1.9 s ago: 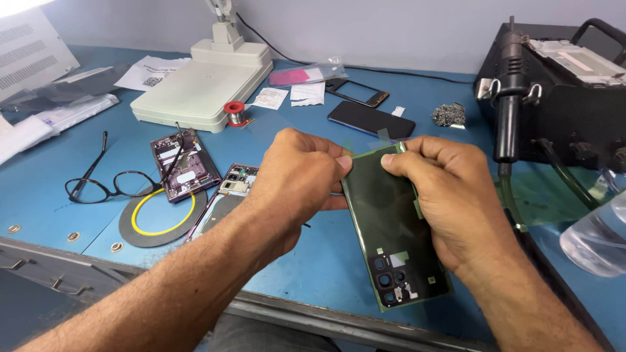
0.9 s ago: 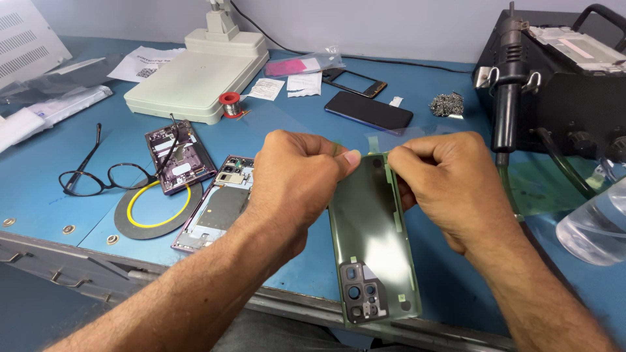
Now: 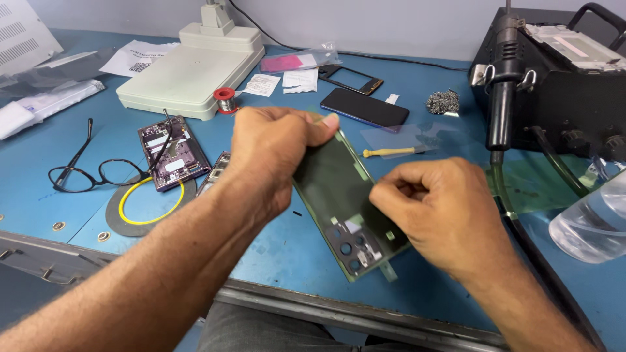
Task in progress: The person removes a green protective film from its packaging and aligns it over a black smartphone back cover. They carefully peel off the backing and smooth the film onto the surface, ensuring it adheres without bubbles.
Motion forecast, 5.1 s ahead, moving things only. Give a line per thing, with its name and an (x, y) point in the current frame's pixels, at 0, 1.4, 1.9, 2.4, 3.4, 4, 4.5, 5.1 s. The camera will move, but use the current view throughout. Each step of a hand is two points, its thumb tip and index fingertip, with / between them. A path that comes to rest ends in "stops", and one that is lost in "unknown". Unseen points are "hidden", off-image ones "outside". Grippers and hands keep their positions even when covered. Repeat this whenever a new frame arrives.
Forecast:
green-edged phone back cover: (346, 203) (328, 167) (327, 164) (330, 177) (342, 229) (342, 228) (346, 214) (343, 204)
left hand: (335, 117)/(328, 123) (296, 96)/(293, 104) (283, 101)/(278, 113) (282, 133)/(281, 148) (359, 188)/(340, 196) (353, 186)/(341, 191) (354, 184)/(336, 186) (349, 162)/(331, 174)
right hand: (377, 188)/(382, 202) (380, 204)/(379, 173) (390, 217)/(382, 165) (388, 209)/(387, 153) (388, 182)/(375, 152) (400, 141)/(391, 146) (388, 153)/(385, 149) (376, 194)/(377, 133)

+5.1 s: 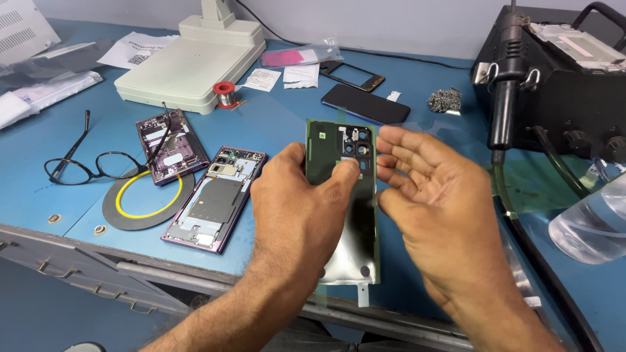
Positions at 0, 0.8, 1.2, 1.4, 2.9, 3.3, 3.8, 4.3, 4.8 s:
green-edged phone back cover: (344, 202) (327, 178) (341, 166) (353, 166) (374, 171) (375, 173) (361, 192) (360, 209) (366, 210)
left hand: (351, 160)/(333, 171) (322, 140)/(316, 147) (340, 150)/(338, 166) (366, 217)/(360, 208) (363, 225)/(370, 209) (355, 213)/(360, 199) (316, 161)/(321, 167) (301, 150)/(311, 159) (312, 150)/(317, 172)
right hand: (378, 193)/(380, 130) (385, 233)/(376, 194) (384, 209)/(382, 197) (383, 216)/(388, 189) (385, 226)/(377, 203) (389, 231)/(376, 200) (376, 259)/(364, 209) (396, 269)/(377, 216) (414, 265)/(386, 208)

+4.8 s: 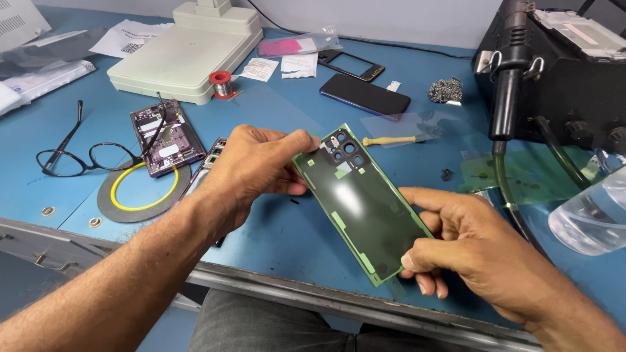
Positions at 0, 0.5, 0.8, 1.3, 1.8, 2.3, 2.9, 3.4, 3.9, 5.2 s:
green-edged phone back cover: (364, 203) (390, 219) (391, 226) (395, 225) (366, 187) (387, 185) (388, 182) (386, 186) (383, 185) (405, 163)
black eyeglasses: (87, 159) (87, 159) (87, 159) (87, 159) (87, 159) (76, 150) (53, 157) (29, 164) stops
dark purple phone chassis: (167, 137) (167, 137) (167, 137) (167, 137) (167, 137) (167, 137) (167, 137) (161, 135) (109, 126) (101, 128)
left hand: (309, 142)/(314, 164) (318, 166)/(325, 175) (321, 168)/(314, 192) (330, 161)/(326, 191) (345, 176)/(338, 160) (192, 126)/(151, 126) (162, 111)/(108, 123) (180, 118)/(160, 126) (132, 114)/(102, 85) (313, 143)/(274, 117)
right hand: (412, 258)/(384, 201) (455, 234)/(426, 209) (452, 241)/(418, 210) (447, 231)/(424, 211) (404, 196)/(386, 204) (407, 194)/(396, 192) (409, 193)/(396, 193) (399, 200)/(391, 181) (392, 206)/(393, 177) (465, 153)/(387, 161)

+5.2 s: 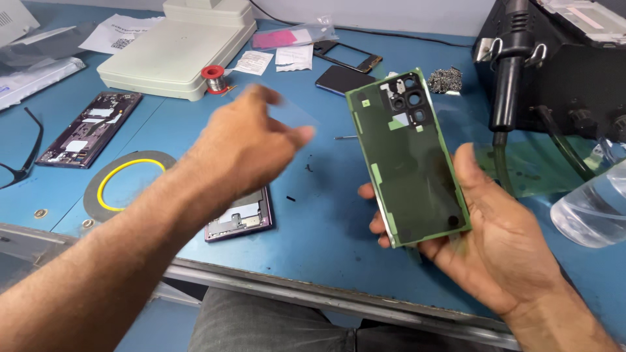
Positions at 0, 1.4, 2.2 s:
green-edged phone back cover: (408, 159) (410, 189) (410, 190)
left hand: (311, 139)/(270, 112) (362, 116)/(361, 119) (344, 110)/(349, 114)
right hand: (472, 148)/(389, 157) (451, 162)/(384, 185) (449, 164)/(384, 185)

